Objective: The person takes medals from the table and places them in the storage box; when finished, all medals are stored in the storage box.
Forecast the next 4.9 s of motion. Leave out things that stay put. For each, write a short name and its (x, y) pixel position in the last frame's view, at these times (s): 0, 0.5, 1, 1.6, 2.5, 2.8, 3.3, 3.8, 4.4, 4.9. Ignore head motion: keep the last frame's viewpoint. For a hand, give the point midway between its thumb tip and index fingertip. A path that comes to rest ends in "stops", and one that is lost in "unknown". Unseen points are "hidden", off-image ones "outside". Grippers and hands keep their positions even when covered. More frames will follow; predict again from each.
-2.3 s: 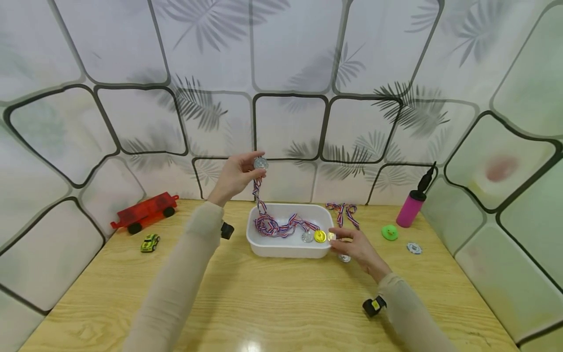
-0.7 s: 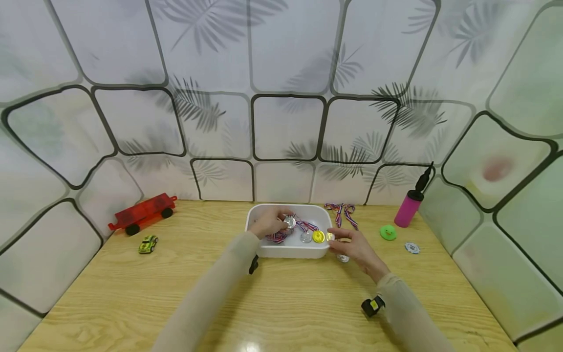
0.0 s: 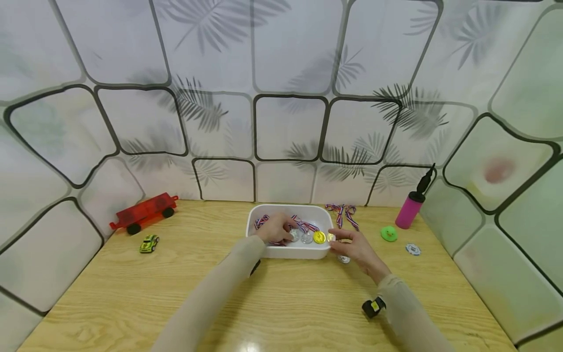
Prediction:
left hand: (296, 234) (297, 234) (295, 232) (291, 224) (253, 222) (248, 228) stops
right hand: (330, 237) (330, 237) (329, 237) (330, 237) (344, 239) (350, 243) (341, 254) (338, 257) (339, 250) (342, 243)

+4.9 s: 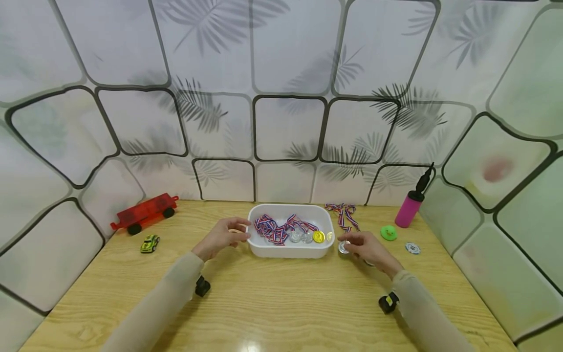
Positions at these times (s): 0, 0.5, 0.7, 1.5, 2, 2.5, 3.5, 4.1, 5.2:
silver medal with striped ribbon: (344, 247) (347, 229) (349, 218) (351, 192) (353, 177) (348, 162) (324, 168) (315, 192) (269, 216)
right hand: (341, 242) (343, 225) (346, 214) (346, 190) (349, 173) (344, 159) (320, 165) (309, 190) (266, 215)

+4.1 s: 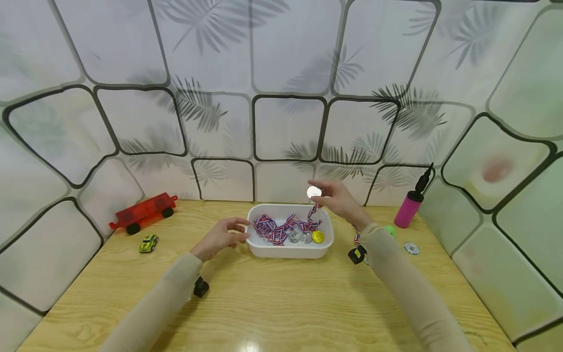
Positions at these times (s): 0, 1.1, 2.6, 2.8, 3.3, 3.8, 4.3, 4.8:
silver medal with striped ribbon: (314, 193) (269, 216) (261, 232) stops
right hand: (309, 190) (265, 215) (261, 229) (262, 231) (263, 229) (269, 221) (296, 217) (325, 220)

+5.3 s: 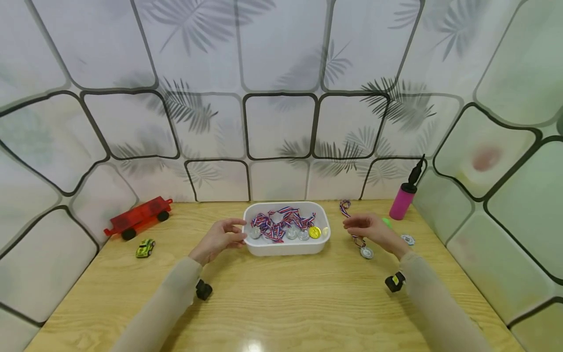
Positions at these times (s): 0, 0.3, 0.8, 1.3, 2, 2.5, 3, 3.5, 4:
silver medal with striped ribbon: (367, 252) (367, 252) (367, 250) (366, 251) (360, 246) (355, 214) (357, 192) (358, 177) (356, 161)
right hand: (345, 226) (358, 238) (362, 248) (360, 252) (354, 242) (352, 211) (353, 188) (354, 173) (354, 156)

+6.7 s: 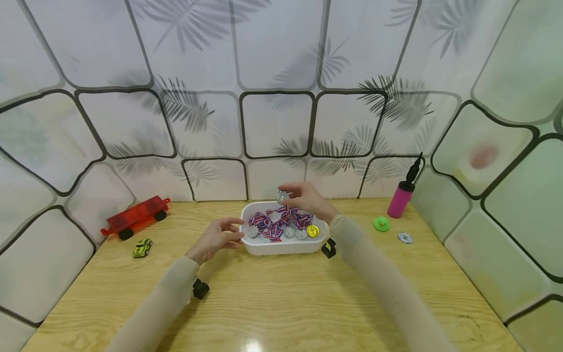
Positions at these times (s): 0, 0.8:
silver medal with striped ribbon: (282, 198) (268, 220)
right hand: (280, 195) (266, 217)

